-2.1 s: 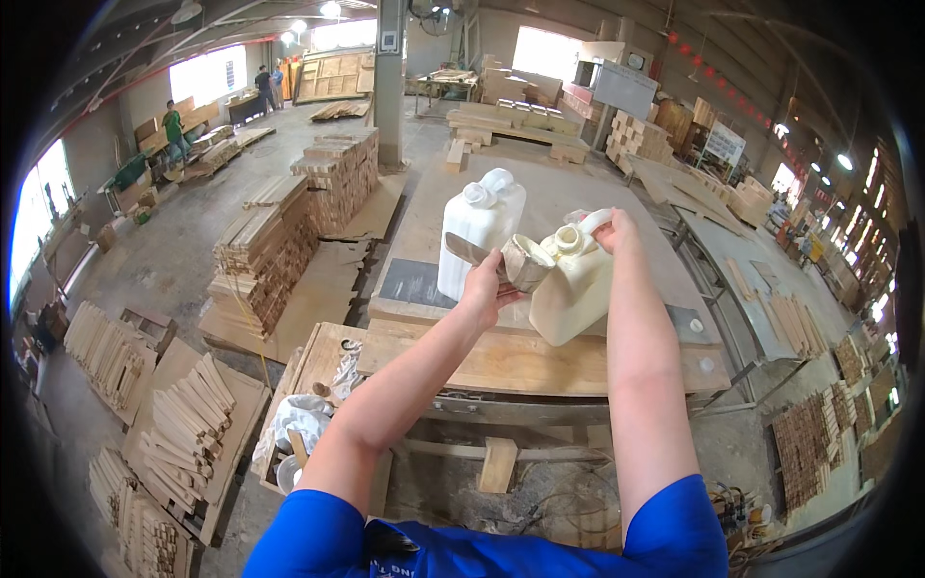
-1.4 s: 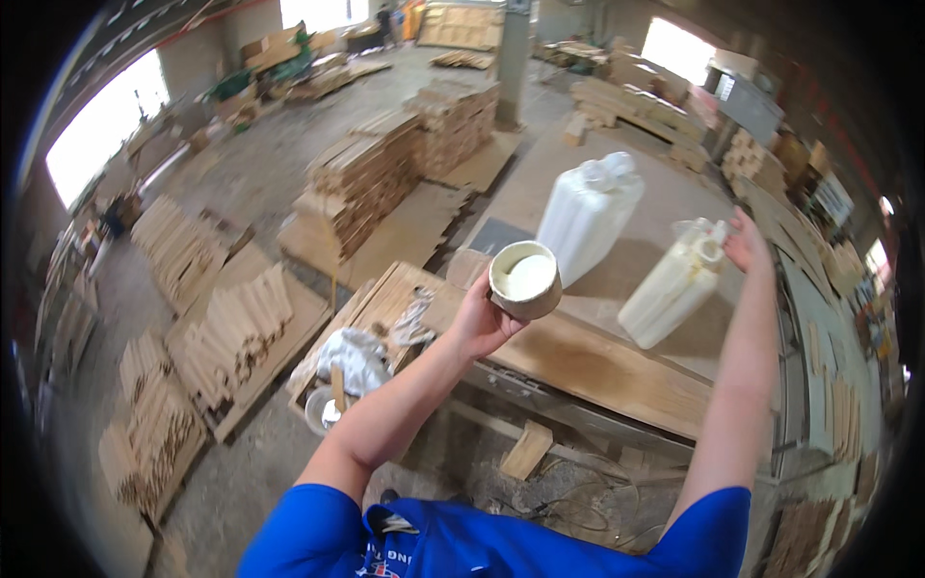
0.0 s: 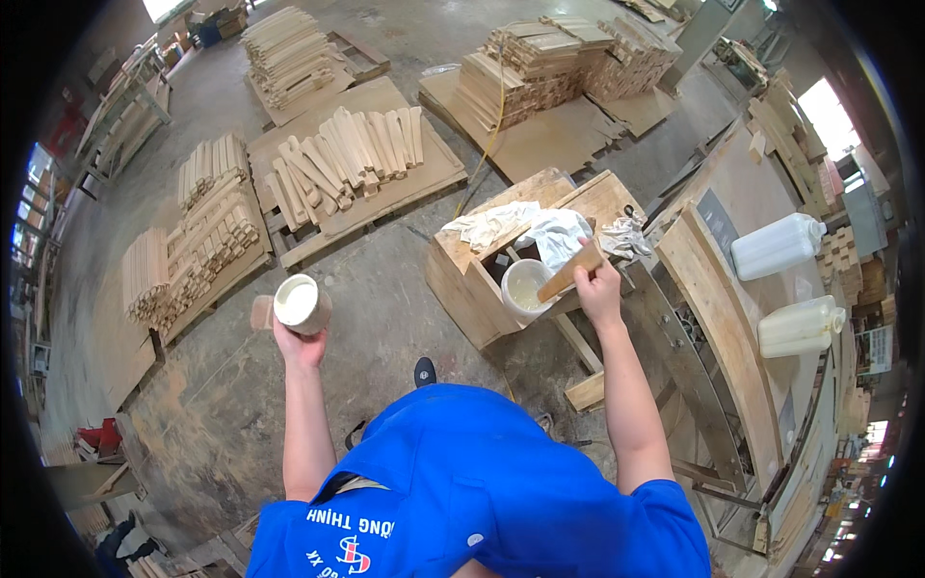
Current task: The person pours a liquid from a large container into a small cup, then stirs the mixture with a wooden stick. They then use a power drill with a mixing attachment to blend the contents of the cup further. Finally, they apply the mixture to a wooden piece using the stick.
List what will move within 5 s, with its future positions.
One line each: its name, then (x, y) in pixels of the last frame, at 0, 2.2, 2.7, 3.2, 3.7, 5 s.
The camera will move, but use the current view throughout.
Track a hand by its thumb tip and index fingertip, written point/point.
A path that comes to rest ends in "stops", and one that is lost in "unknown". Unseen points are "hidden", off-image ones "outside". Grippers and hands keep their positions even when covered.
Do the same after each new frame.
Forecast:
small cup with flat wooden paddle: (301, 305) (296, 416) (292, 462) (278, 481) (292, 487) (305, 461)
flat wooden stirring stick: (569, 272) hidden outside outside outside (258, 515)
left hand: (275, 304)/(292, 290) (264, 420)/(275, 399) (256, 448)/(276, 436) (243, 476)/(252, 463) (263, 471)/(272, 463) (269, 456)/(279, 447)
right hand: (581, 262)/(581, 247) (690, 253)/(681, 235) (297, 571)/(244, 577) (204, 546)/(194, 527) outside/(236, 575) (279, 435)/(264, 418)

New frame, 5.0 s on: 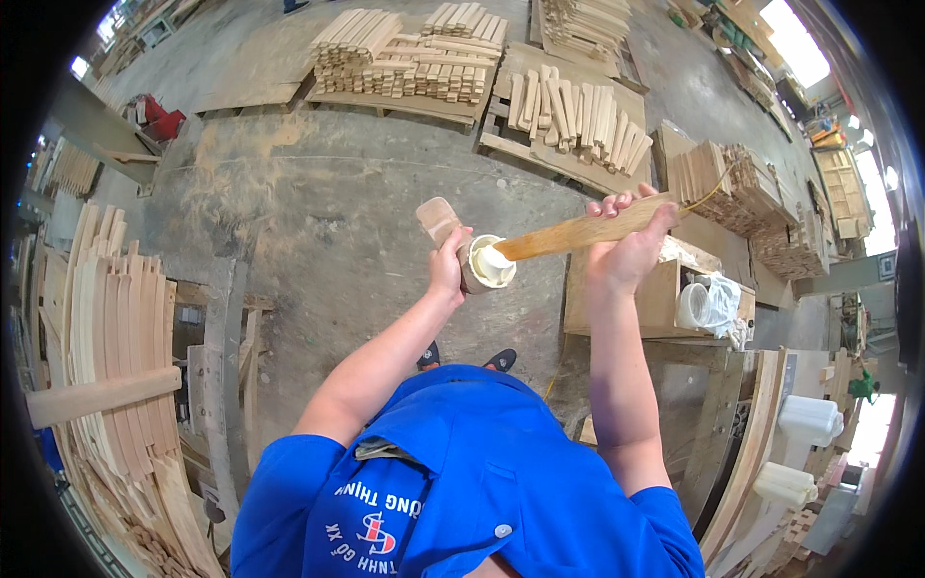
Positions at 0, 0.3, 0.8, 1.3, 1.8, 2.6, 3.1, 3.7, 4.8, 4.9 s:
small cup with flat wooden paddle: (486, 263) (486, 253) (491, 243) (491, 266) (489, 260) (492, 254) (491, 250) (489, 249) (494, 280) (488, 272)
flat wooden stirring stick: (581, 233) (558, 232) (563, 262) (561, 235) (526, 252) (554, 266) (532, 242) (542, 254) (528, 233) (542, 240)
left hand: (457, 228)/(471, 232) (452, 221)/(471, 220) (460, 209)/(483, 207) (461, 232)/(482, 232) (456, 226)/(481, 224) (460, 216)/(483, 216) (453, 215)/(474, 211) (452, 217)/(476, 214) (469, 237)/(495, 247) (457, 234)/(484, 240)
right hand: (678, 208)/(642, 190) (657, 210)/(606, 185) (707, 298)/(589, 240) (637, 181)/(595, 178) (596, 234)/(549, 219) (689, 277)/(592, 249) (635, 256)/(558, 228) (658, 255)/(571, 231) (607, 207)/(548, 213) (620, 207)/(572, 209)

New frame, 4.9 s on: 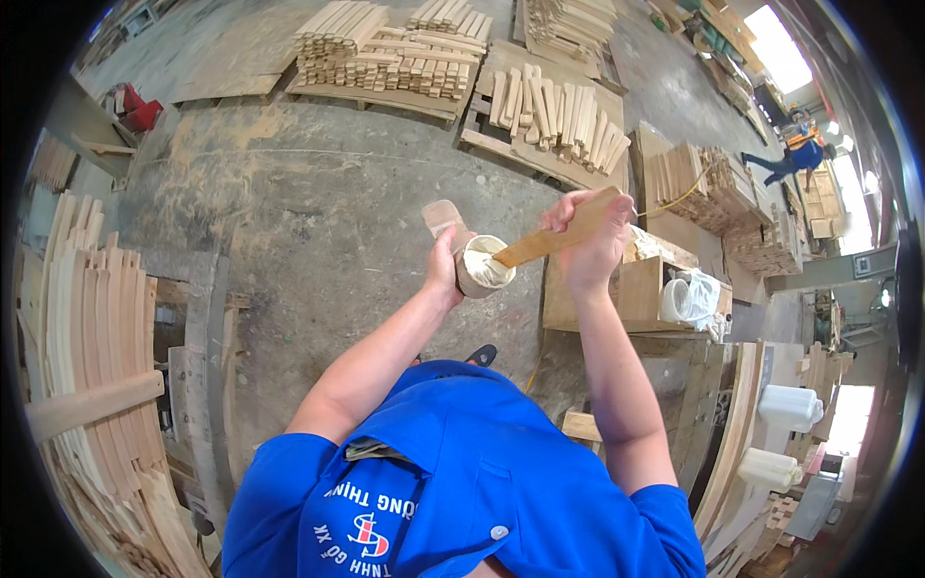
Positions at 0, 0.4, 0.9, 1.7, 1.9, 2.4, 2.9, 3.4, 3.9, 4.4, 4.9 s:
small cup with flat wooden paddle: (483, 266) (484, 264) (494, 264) (503, 266) (502, 270) (460, 293) (510, 267) (464, 243) (470, 260) (471, 247) (476, 224)
flat wooden stirring stick: (555, 234) (580, 232) (574, 249) (568, 231) (570, 225) (564, 273) (631, 243) (602, 257) (541, 262) (541, 263) (526, 290)
left hand: (452, 227)/(478, 234) (447, 229)/(472, 233) (460, 221)/(487, 229) (458, 226)/(480, 226) (471, 223)/(491, 229) (471, 231)/(484, 245) (503, 209)/(522, 229) (464, 192)/(480, 210) (481, 208)/(488, 224) (473, 183)/(479, 205) (489, 166)/(481, 189)
right hand: (632, 205)/(583, 204) (679, 213)/(633, 195) (665, 245)/(605, 229) (632, 221)/(595, 206) (631, 206)/(595, 198) (573, 283)/(533, 292) (703, 253)/(649, 235) (620, 256)/(610, 244) (574, 282)/(546, 269) (579, 288)/(552, 256) (546, 309)/(537, 279)

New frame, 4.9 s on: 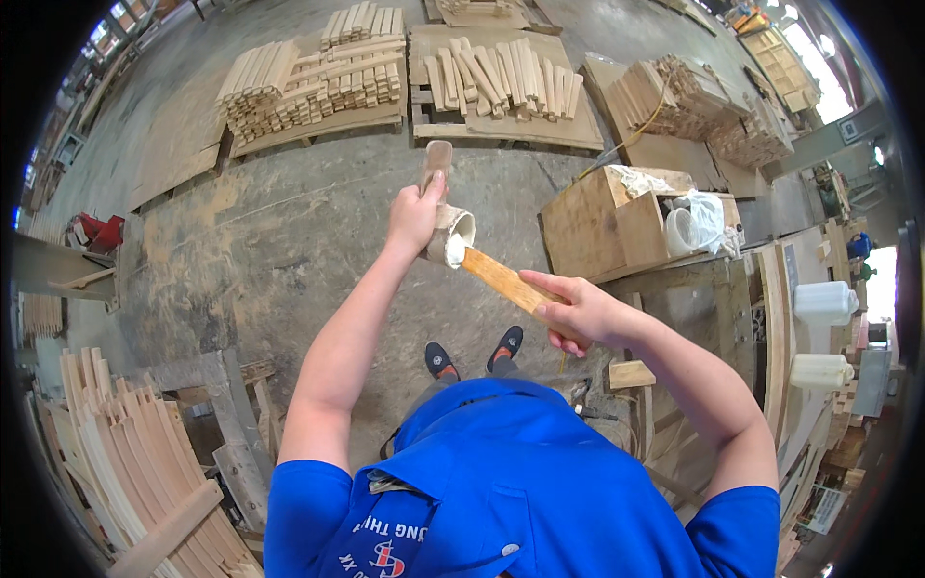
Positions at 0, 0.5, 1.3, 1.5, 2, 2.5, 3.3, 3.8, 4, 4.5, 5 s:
small cup with flat wooden paddle: (449, 237) (449, 233) (462, 256) (459, 264) (463, 277) (455, 216) (452, 221) (460, 237) (473, 248) stops
flat wooden stirring stick: (520, 293) (503, 311) (501, 273) (483, 263) (505, 242) (513, 232) (533, 274) (541, 260) (526, 252) (521, 257) (520, 265)
left hand: (440, 174)/(443, 198) (435, 171)/(445, 183) (448, 201)/(456, 219) (451, 214)/(465, 233) (452, 228)/(462, 245) (405, 174)/(436, 177) (411, 185)/(440, 188) (436, 220)/(465, 213) (456, 238)/(481, 227) (447, 246)/(460, 229) (424, 253)/(440, 247)
right hand: (546, 309)/(529, 276) (538, 325)/(506, 310) (544, 289)/(538, 278) (527, 264)/(523, 255) (542, 240)/(550, 232) (560, 272)/(552, 246) (580, 319)/(570, 297) (583, 281)/(561, 275) (571, 281)/(554, 275) (558, 291)/(540, 283) (546, 299)/(531, 289)

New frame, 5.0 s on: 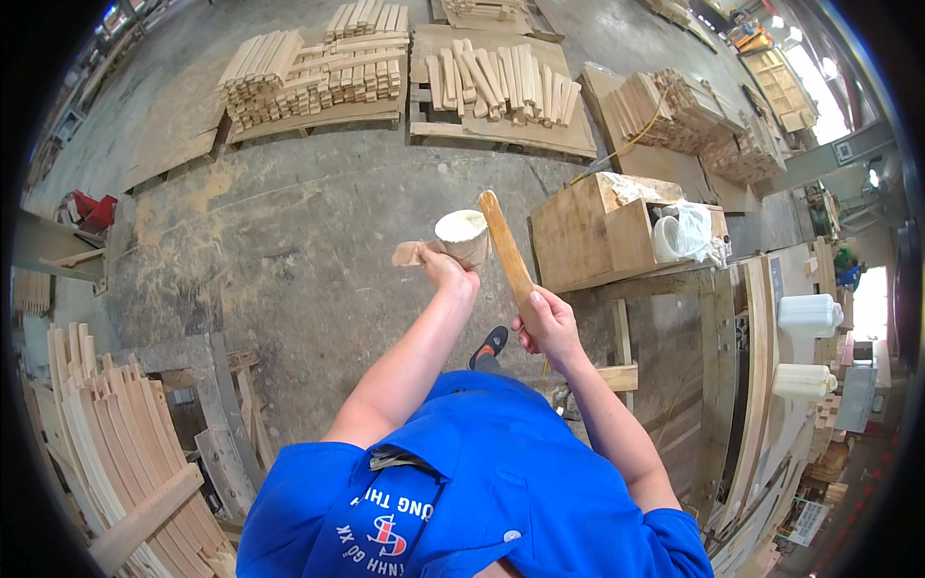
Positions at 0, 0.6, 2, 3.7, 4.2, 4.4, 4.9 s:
small cup with flat wooden paddle: (462, 237) (462, 237) (465, 238) (471, 256) (467, 251) (475, 264) (476, 266)
flat wooden stirring stick: (510, 260) (507, 274) (506, 298) (544, 311) (547, 318) (541, 299) (535, 291)
left hand: (416, 245)/(432, 240) (419, 227)/(428, 222) (416, 216)/(436, 210) (438, 219)/(459, 226) (438, 220)/(463, 224) (458, 244)/(480, 243) (434, 239)/(454, 243)
right hand: (535, 294)/(519, 284) (530, 306)/(515, 296) (537, 313)/(521, 324) (573, 333)/(531, 337) (583, 340)/(545, 345) (573, 324)/(546, 325) (564, 325)/(550, 320)

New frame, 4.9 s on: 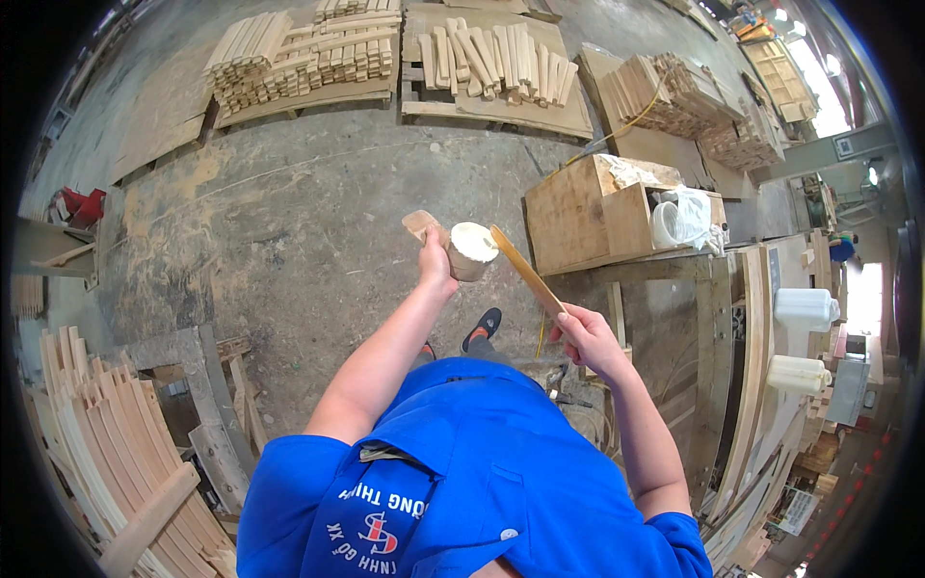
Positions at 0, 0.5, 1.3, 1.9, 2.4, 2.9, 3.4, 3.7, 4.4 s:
small cup with flat wooden paddle: (471, 250) (467, 245) (464, 243) (467, 238) (520, 226) (505, 186) (567, 134) (663, 136) (640, 327)
flat wooden stirring stick: (532, 277) (521, 295) (500, 290) (515, 297) (585, 283) (710, 248) (692, 244) stops
left hand: (427, 223)/(448, 226) (422, 219)/(437, 224) (420, 220)/(434, 222) (429, 209)/(438, 214) (501, 195)/(526, 201) (500, 167)/(514, 170) (579, 125)/(586, 134) (669, 123)/(679, 137) (652, 318)/(649, 334)
right hand: (562, 315)/(548, 309) (549, 330)/(535, 333) (526, 338)/(526, 311) (544, 343)/(543, 319) (614, 315)/(591, 311) (723, 265)/(718, 260) (703, 248)/(703, 247) (654, 327)/(650, 330) (535, 402)/(531, 403)

